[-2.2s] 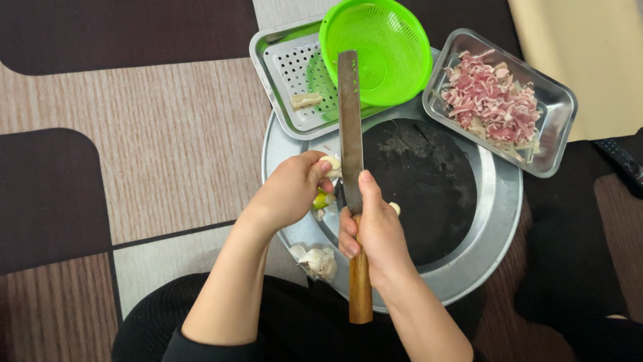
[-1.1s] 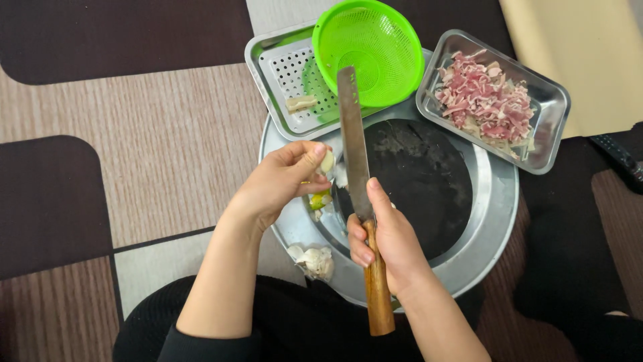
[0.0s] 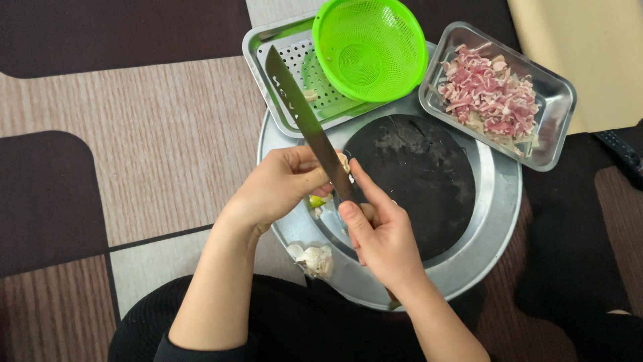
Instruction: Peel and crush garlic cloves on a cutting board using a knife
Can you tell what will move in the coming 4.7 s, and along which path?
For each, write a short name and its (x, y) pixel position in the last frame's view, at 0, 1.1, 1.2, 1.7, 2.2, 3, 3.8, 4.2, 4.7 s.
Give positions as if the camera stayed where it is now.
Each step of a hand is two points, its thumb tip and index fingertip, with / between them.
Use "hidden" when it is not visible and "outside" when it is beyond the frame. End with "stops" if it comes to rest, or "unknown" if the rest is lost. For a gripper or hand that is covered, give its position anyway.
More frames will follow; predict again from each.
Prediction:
large knife with wooden handle: (337, 177) (328, 175) (331, 174) (337, 175) (355, 171) (359, 173) (362, 171) (371, 186) (362, 200)
plump garlic clove: (343, 163) (343, 169) (343, 169) (337, 186) (341, 183) (344, 176) (342, 179) (342, 187) (345, 190)
left hand: (336, 176)/(339, 164) (336, 170)/(337, 188) (335, 172)/(340, 186) (334, 170)/(341, 194) (336, 161)/(334, 201) (345, 162)/(353, 169) (338, 188)/(345, 151) (340, 199)/(342, 171) (344, 204)/(338, 173)
right hand: (345, 209)/(354, 165) (346, 213)/(348, 165) (347, 212)/(349, 166) (352, 207)/(349, 171) (372, 193)/(352, 176) (373, 190)/(354, 164) (377, 186)/(360, 164) (383, 181)/(362, 179) (371, 197)/(353, 189)

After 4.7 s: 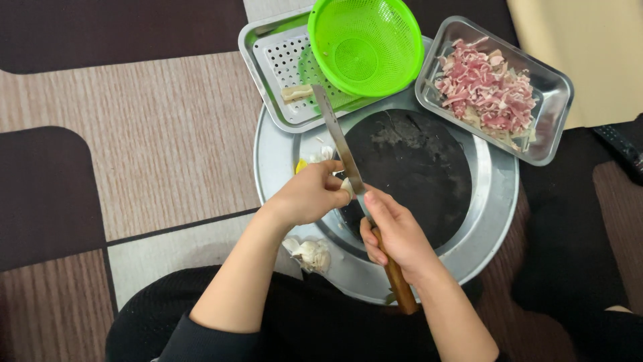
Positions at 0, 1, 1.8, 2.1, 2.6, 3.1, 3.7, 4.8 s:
large knife with wooden handle: (363, 198) (357, 193) (344, 188) (356, 179) (375, 175) (353, 170) (393, 171) (385, 175)
plump garlic clove: (346, 188) (319, 162) (334, 170) (335, 171) (339, 172) (336, 165) (335, 157) (334, 142)
left hand: (345, 202)/(338, 171) (317, 159)/(325, 148) (325, 161)/(332, 171) (328, 160)/(333, 172) (338, 160)/(340, 164) (332, 153)/(335, 163) (343, 165)/(339, 156) (336, 150)/(334, 138)
right hand: (371, 196)/(354, 187) (374, 185)/(338, 192) (351, 199)/(345, 167) (377, 183)/(360, 239) (406, 175)/(358, 195) (371, 194)/(350, 165) (413, 157)/(390, 221) (405, 163)/(386, 232)

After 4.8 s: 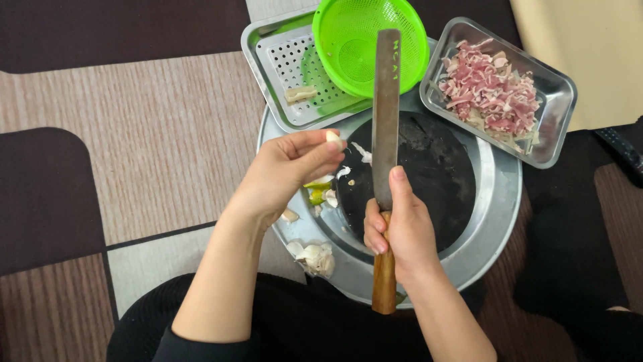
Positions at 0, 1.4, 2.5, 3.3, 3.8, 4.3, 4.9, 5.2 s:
large knife with wooden handle: (385, 173) (304, 215) (365, 186) (339, 173) (337, 175) (343, 175) (336, 175) (336, 178)
plump garlic clove: (333, 139) (378, 200) hidden hidden hidden (377, 199) stops
small garlic clove: (289, 215) (289, 215) (299, 162) (346, 164) (351, 171) (352, 172) (350, 172) (348, 170)
left hand: (335, 148)/(333, 135) (377, 215)/(379, 197) (300, 174)/(295, 165) (341, 174)/(342, 168) (341, 183)/(341, 183) (342, 184)/(344, 192) (332, 186)/(337, 196) (327, 186)/(335, 196)
right hand: (405, 161)/(385, 230) (315, 242)/(314, 229) (378, 188)/(351, 185) (347, 207)/(353, 163) (345, 208)/(351, 166) (349, 203)/(354, 167) (344, 205)/(348, 173) (344, 203)/(346, 171)

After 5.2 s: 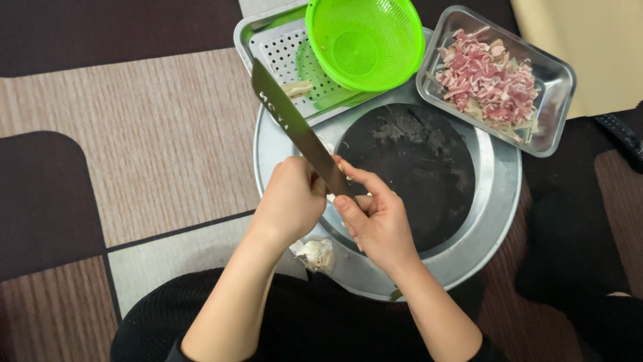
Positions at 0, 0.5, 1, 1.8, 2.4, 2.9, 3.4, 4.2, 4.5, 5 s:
large knife with wooden handle: (331, 174) (332, 168) (349, 157) (385, 153) (392, 151) (352, 192) (345, 200) (356, 156) (361, 157) (363, 159)
small garlic clove: (341, 166) (344, 171) (339, 173) (347, 156) (335, 152) (311, 138) (309, 140) (341, 154) stops
left hand: (321, 182)/(329, 192) (328, 184)/(332, 197) (332, 180)/(336, 170) (350, 154)/(353, 149) (320, 137)/(336, 149) (304, 130)/(309, 130) (307, 133)/(305, 136) (341, 159)/(339, 143) (341, 161)/(341, 147) (350, 164)/(346, 152)
right hand: (339, 199)/(341, 166) (338, 194)/(342, 174) (366, 171)/(352, 190) (428, 140)/(398, 199) (432, 157)/(399, 207) (372, 171)/(336, 196) (354, 182)/(341, 189) (373, 182)/(346, 158) (380, 176)/(348, 188) (378, 174)/(353, 201)

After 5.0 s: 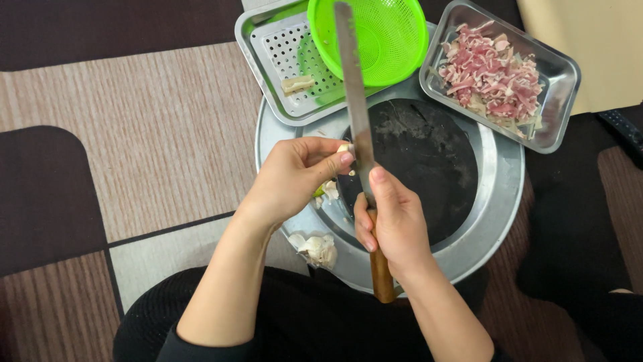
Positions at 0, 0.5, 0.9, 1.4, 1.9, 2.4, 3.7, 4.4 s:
large knife with wooden handle: (364, 154) (393, 143) (358, 150) (398, 155) (348, 176) (350, 159) (385, 154) (363, 156)
small garlic clove: (345, 150) (335, 143) (342, 150) (330, 145) (321, 146) (331, 150) (324, 144) (335, 154)
left hand: (350, 160)/(347, 147) (332, 144)/(336, 137) (347, 159)/(344, 147) (327, 145)/(333, 135) (318, 148)/(322, 129) (333, 163)/(328, 141) (331, 152)/(323, 132) (343, 165)/(331, 147)
right hand: (380, 169)/(354, 196) (417, 157)/(387, 199) (371, 173)/(350, 152) (416, 142)/(390, 205) (361, 173)/(343, 154) (371, 164)/(364, 221) (404, 162)/(365, 161) (379, 168)/(362, 196)

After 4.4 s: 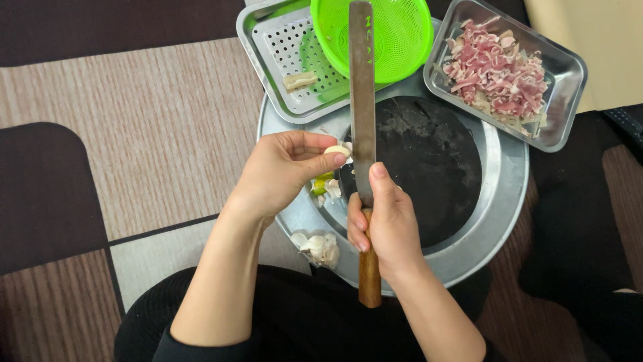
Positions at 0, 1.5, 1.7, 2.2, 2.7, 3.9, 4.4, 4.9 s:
large knife with wooden handle: (365, 155) (359, 153) (358, 151) (337, 206) (303, 212) (303, 227) (319, 231) (362, 250)
small garlic clove: (337, 153) (331, 143) (333, 147) (367, 158) hidden (384, 182) stops
left hand: (345, 164)/(332, 146) (332, 159)/(329, 135) (335, 163)/(331, 139) (374, 178)/(362, 151) (368, 183)/(367, 183) (322, 160)/(320, 150) (342, 158)/(349, 150) (301, 125)/(303, 108)
right hand: (381, 167)/(364, 196) (383, 162)/(353, 199) (381, 165)/(349, 188) (336, 213)/(330, 198) (307, 249)/(311, 234) (305, 248)/(316, 219) (316, 248)/(327, 224) (365, 251)/(355, 244)

